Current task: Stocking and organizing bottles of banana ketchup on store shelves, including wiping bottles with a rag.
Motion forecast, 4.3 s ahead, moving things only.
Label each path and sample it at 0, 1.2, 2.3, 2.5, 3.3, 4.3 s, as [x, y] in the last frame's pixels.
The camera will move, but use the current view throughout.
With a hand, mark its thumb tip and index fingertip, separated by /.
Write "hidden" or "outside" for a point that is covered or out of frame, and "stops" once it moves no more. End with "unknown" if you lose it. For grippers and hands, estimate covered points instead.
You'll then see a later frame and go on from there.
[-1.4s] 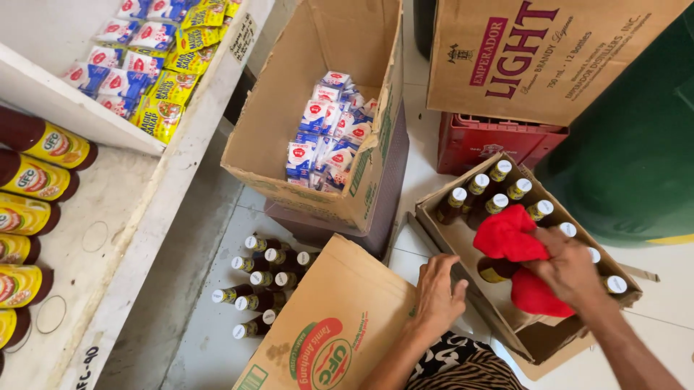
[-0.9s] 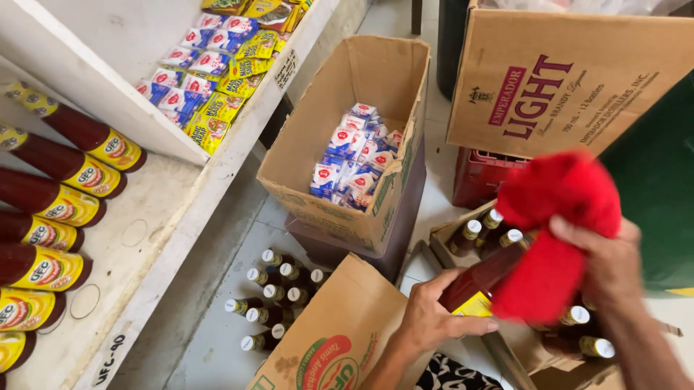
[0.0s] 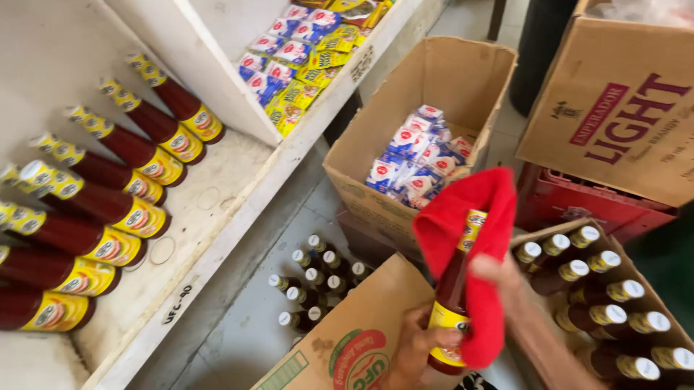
red rag: [485, 249] [429, 255] [385, 260] [374, 268] [361, 306] [360, 273]
banana ketchup bottle: [455, 298] [402, 278] [355, 274] [345, 277] [325, 316] [292, 317]
left hand: [452, 336]/[465, 317] [406, 313]/[376, 285] [368, 333]/[351, 310] [365, 328]/[332, 316] [285, 269]/[284, 267] [210, 322]/[230, 313]
right hand: [479, 265]/[467, 233] [400, 263]/[407, 237] [368, 287]/[362, 255] [359, 289]/[350, 260] [357, 323]/[332, 298] [384, 327]/[384, 288]

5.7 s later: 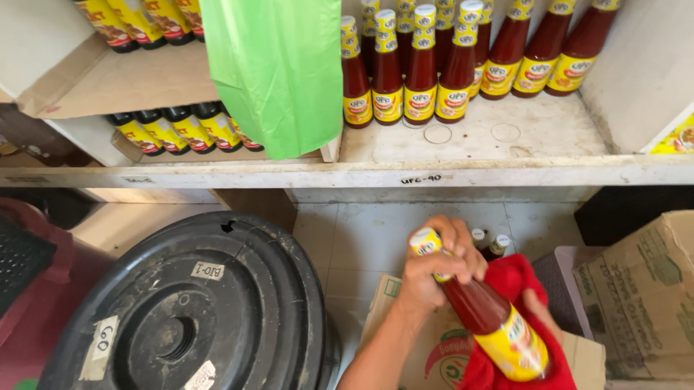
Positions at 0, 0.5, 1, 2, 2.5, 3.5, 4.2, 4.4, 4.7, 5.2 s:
red rag: [520, 303] [517, 318] [526, 300] [524, 263] [589, 272] [481, 332] [527, 249] [538, 234] [519, 281] [573, 274]
banana ketchup bottle: [479, 309] [468, 300] [474, 278] [485, 323] [514, 319] [478, 285] [486, 285] [490, 278] [476, 271] [497, 265]
left hand: [459, 267]/[445, 250] [459, 264]/[445, 245] [508, 286]/[475, 248] [510, 347]/[508, 275] [519, 361]/[514, 297] [505, 300]/[491, 259] [503, 305]/[492, 258] [504, 306]/[497, 252] [506, 296]/[487, 242] [506, 274]/[481, 229]
right hand: [526, 298]/[477, 302] [511, 303]/[472, 305] [514, 298]/[511, 287] [526, 275]/[532, 254] [575, 281]/[579, 266] [502, 301]/[493, 287] [532, 294]/[531, 253] [551, 253]/[525, 245] [520, 289]/[507, 276] [593, 274]/[551, 258]

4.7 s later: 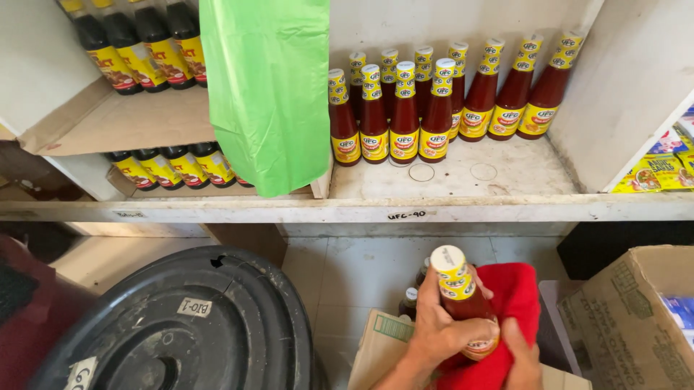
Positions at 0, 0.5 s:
red rag: [507, 314] [558, 307]
banana ketchup bottle: [464, 303] [484, 298]
left hand: [493, 329]/[473, 275] [493, 307]/[468, 263]
right hand: [509, 323]/[497, 309] [576, 308]/[537, 291]

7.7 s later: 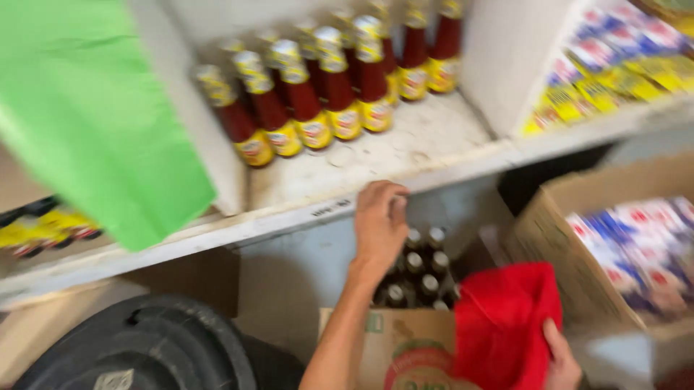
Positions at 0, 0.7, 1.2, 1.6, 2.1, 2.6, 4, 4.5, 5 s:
red rag: [506, 323] [547, 356] outside outside outside outside hidden hidden [487, 239]
banana ketchup bottle: hidden hidden outside outside outside outside hidden hidden [377, 296]
left hand: [400, 204]/[405, 194] [513, 318]/[508, 301] [550, 342]/[548, 332] outside/[576, 384] outside outside [417, 315]/[426, 301] [388, 276]/[392, 267] [417, 344]/[418, 295]
right hand: [552, 326]/[529, 304] outside/[552, 327] outside outside outside outside unknown

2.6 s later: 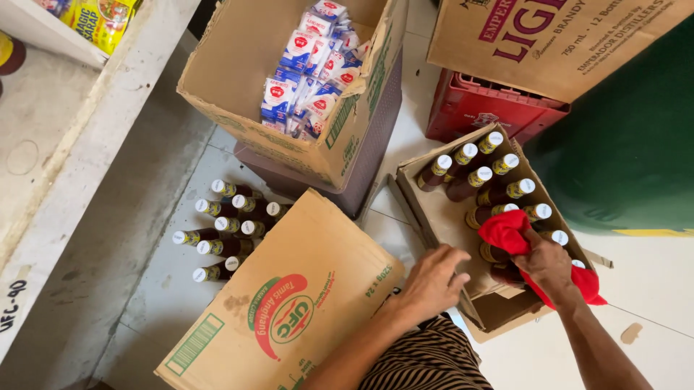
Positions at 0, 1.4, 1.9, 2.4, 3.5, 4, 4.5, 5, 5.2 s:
red rag: [518, 241] hidden hidden [240, 164] [209, 237] [164, 241] [47, 259] [150, 255] [160, 261]
banana ketchup bottle: [510, 274] hidden hidden outside [49, 380] outside outside outside outside
left hand: [464, 276]/[463, 257] [255, 277]/[250, 260] [188, 289]/[187, 276] [228, 333]/[208, 287] [181, 301]/[186, 273] [171, 323]/[168, 302] [173, 346]/[217, 312] [172, 336]/[181, 300] [133, 347]/[83, 334]

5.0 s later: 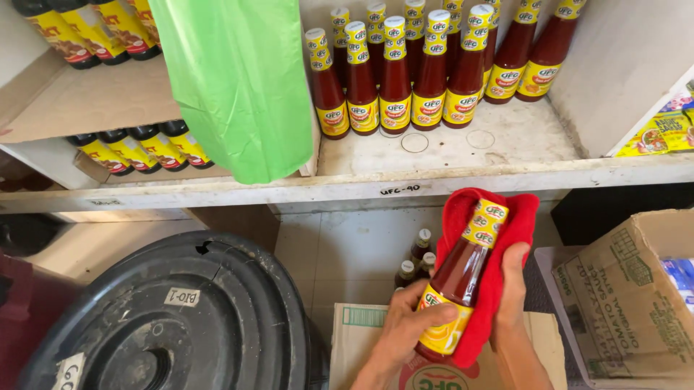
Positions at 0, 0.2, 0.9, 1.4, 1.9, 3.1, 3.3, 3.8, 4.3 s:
red rag: [501, 260] [490, 265] [514, 236] [499, 235] [469, 310] [529, 274] [531, 269] [495, 296] [459, 334]
banana ketchup bottle: [458, 280] [443, 259] [453, 276] [451, 251] [449, 258] [443, 264] [439, 271] [459, 289] [423, 274]
left hand: [450, 309]/[456, 291] [454, 295]/[423, 247] [464, 314]/[439, 263] [455, 288]/[428, 246] [431, 219]/[426, 205] [396, 212]/[391, 221] [386, 224]/[383, 232] [407, 250]/[401, 250] [361, 246]/[362, 253]
right hand: [526, 245]/[456, 239] [512, 269]/[478, 240] [501, 240]/[493, 218] [472, 242]/[469, 225] [470, 293]/[448, 284] [532, 296]/[528, 244] [548, 284]/[523, 238] [567, 352]/[536, 320] [508, 285]/[478, 267]

